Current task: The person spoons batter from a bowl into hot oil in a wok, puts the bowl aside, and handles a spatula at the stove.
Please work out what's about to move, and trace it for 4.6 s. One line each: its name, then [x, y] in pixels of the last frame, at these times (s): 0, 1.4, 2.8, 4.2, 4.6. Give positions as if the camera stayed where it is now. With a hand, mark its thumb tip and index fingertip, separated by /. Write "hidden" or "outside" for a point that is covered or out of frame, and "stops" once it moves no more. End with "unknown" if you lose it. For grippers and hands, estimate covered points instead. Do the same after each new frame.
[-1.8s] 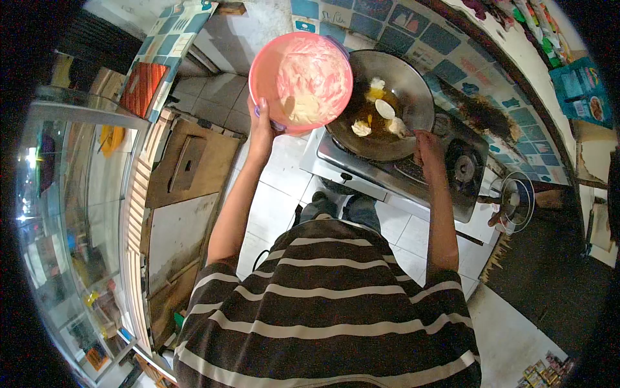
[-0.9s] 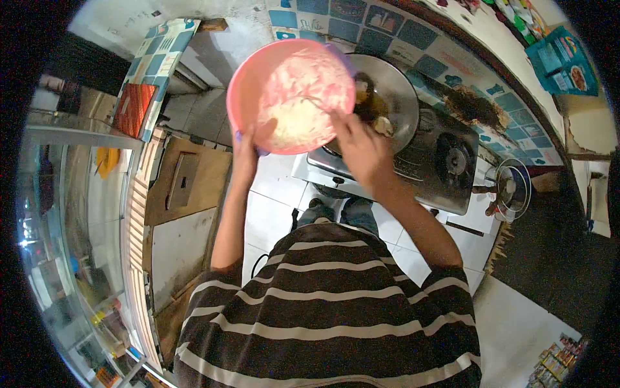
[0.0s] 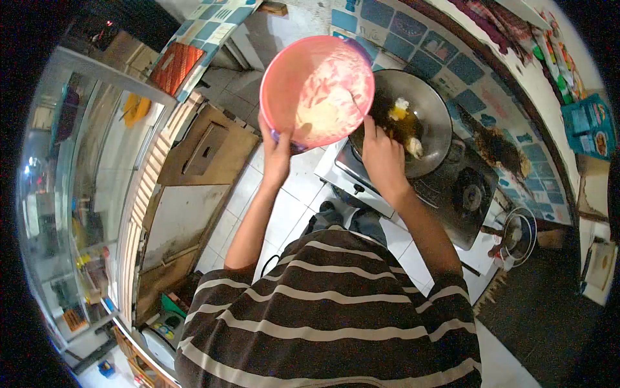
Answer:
pink plastic batter bowl: [317, 92] [335, 90] [378, 95] [406, 92] [403, 90]
metal spoon: [353, 101] [355, 103] [406, 113] [409, 111] [418, 108]
left hand: [289, 125]/[267, 106] [296, 118]/[287, 100] [355, 131]/[360, 120] [402, 126]/[389, 109] [399, 121]/[389, 109]
right hand: [372, 137]/[370, 121] [388, 132]/[379, 110] [424, 116]/[430, 119] [413, 123]/[421, 121] [421, 125]/[429, 125]

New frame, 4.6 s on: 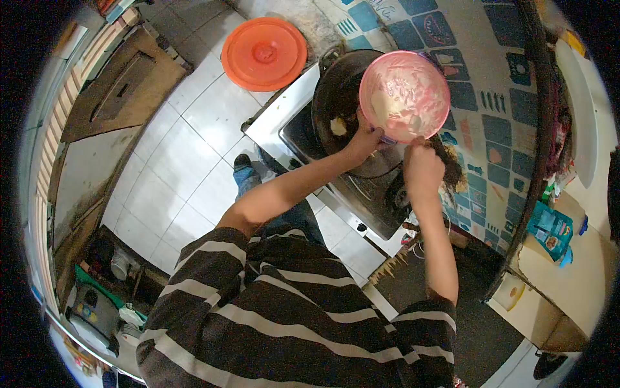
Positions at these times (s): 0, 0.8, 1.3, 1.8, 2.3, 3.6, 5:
metal spoon: [416, 128] [408, 119] [404, 130] [406, 124] [395, 103] [386, 129] [389, 118]
left hand: [387, 129]/[376, 106] [381, 146]/[383, 127] [385, 143]/[385, 122] [383, 141]/[382, 121] [384, 147]/[384, 119] [382, 137]/[378, 115] [384, 134]/[390, 122]
right hand: [412, 147]/[418, 149] [413, 141]/[418, 144] [408, 144]/[414, 151] [408, 142]/[414, 148] [409, 132]/[412, 130] [409, 157]/[406, 148] [385, 132]/[391, 137]

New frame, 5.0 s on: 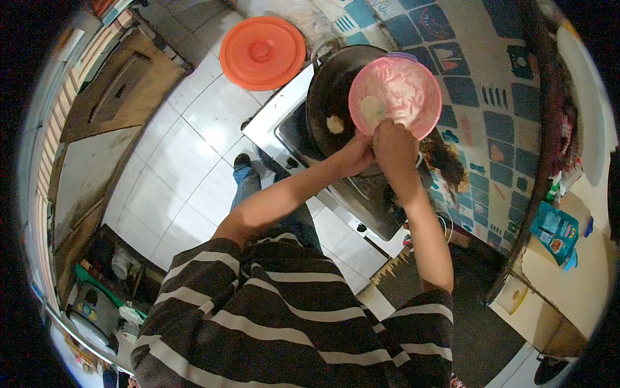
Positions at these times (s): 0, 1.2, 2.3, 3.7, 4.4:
pink plastic batter bowl: [395, 99] [371, 84] [376, 82] [367, 90] [369, 97]
metal spoon: [385, 114] [369, 101] [370, 99] [378, 87] [372, 92]
left hand: [381, 131]/[387, 119] [368, 119]/[378, 117] [372, 120]/[380, 114] [363, 118]/[374, 113] [362, 124]/[360, 117]
right hand: [381, 129]/[387, 134] [374, 99]/[384, 106] [373, 99]/[379, 110] [392, 77]/[390, 78] [392, 87]/[386, 85]

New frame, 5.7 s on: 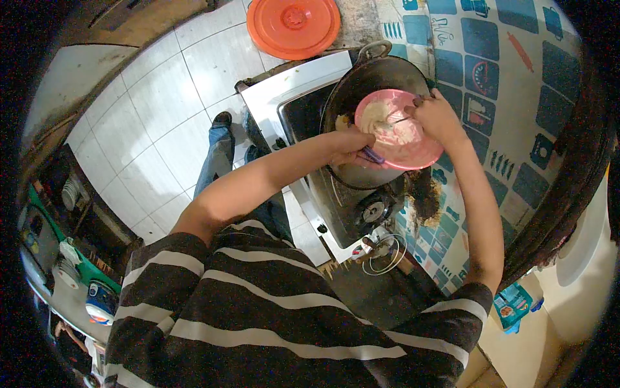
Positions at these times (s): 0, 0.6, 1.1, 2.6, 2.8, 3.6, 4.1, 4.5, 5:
pink plastic batter bowl: [399, 129] [399, 139] [397, 114] [407, 133] [406, 126] [403, 129] [404, 126] [404, 146] [409, 131]
metal spoon: [399, 120] [401, 114] [405, 112] [395, 107] [403, 106] [397, 109] [409, 125] [407, 117] [419, 109]
left hand: [376, 142]/[380, 144] [377, 142]/[380, 143] [380, 123]/[385, 128] [386, 137]/[393, 145] [385, 129]/[391, 136] [382, 135]/[388, 141] [386, 131]/[387, 136] [380, 143]/[382, 149] [383, 125]/[386, 137]
right hand: [420, 112]/[409, 108] [418, 112]/[408, 104] [420, 102]/[408, 94] [413, 98]/[403, 92] [425, 102]/[415, 92] [411, 100]/[405, 93] [432, 118]/[423, 115] [418, 105]/[412, 100] [435, 104]/[428, 96]

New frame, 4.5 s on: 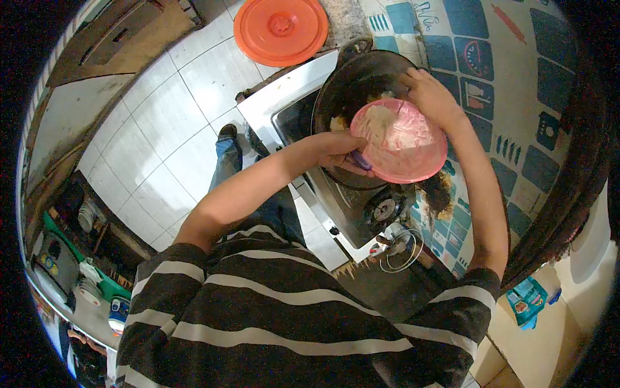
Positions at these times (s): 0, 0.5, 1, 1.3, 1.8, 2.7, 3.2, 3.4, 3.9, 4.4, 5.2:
pink plastic batter bowl: [398, 141] [402, 124] [403, 118] [403, 114] [398, 111] [421, 108] [420, 103] [424, 95] [415, 84] [411, 89] [401, 81]
metal spoon: [398, 110] [410, 100] [412, 94] [407, 91] [401, 93] [410, 102] hidden hidden hidden hidden hidden
left hand: [372, 141]/[376, 147] [373, 122]/[379, 133] [368, 120]/[377, 128] [367, 130]/[377, 128] [371, 124]/[381, 125] [405, 139]/[412, 137] [397, 134]/[409, 137] [399, 129]/[412, 132] [389, 118]/[401, 123] [383, 120]/[394, 122] [375, 113]/[387, 116]
right hand: [407, 96]/[402, 91] [426, 92]/[418, 85] [431, 82]/[423, 81] [422, 72]/[414, 70] [419, 80]/[417, 80] [414, 122]/[413, 116] [417, 111]/[419, 107] [417, 102]/[418, 97] [410, 83]/[410, 80] [411, 91]/[410, 83] [400, 87]/[400, 81]

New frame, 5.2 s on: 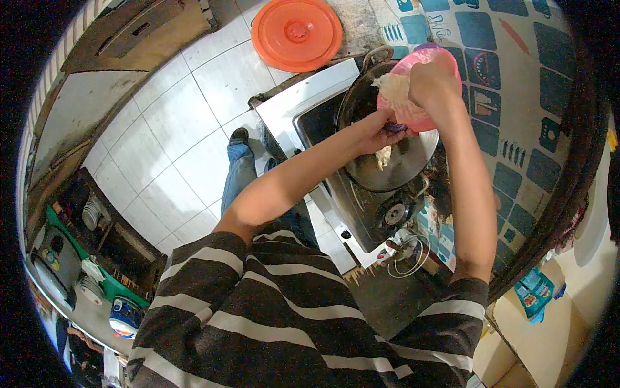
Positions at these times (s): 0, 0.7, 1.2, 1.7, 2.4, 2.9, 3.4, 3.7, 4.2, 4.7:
pink plastic batter bowl: [418, 88] [418, 91] [418, 93] [420, 100] [419, 103] [417, 108] [414, 110] stops
metal spoon: hidden hidden hidden [402, 101] [400, 99] [417, 96] [398, 90] [417, 95] [398, 88] [399, 87]
left hand: [395, 117]/[406, 121] [396, 115]/[408, 121] [396, 118]/[408, 122] [399, 122]/[409, 126] [399, 126]/[409, 124] [397, 131]/[406, 133] stops
right hand: [421, 93]/[420, 88] [420, 94]/[420, 87] [423, 95]/[421, 86] [405, 88]/[407, 94] [402, 85]/[411, 92] [415, 89]/[422, 87] [410, 82]/[418, 88] [416, 84]/[421, 83] [411, 80]/[422, 83] [408, 81]/[413, 80]

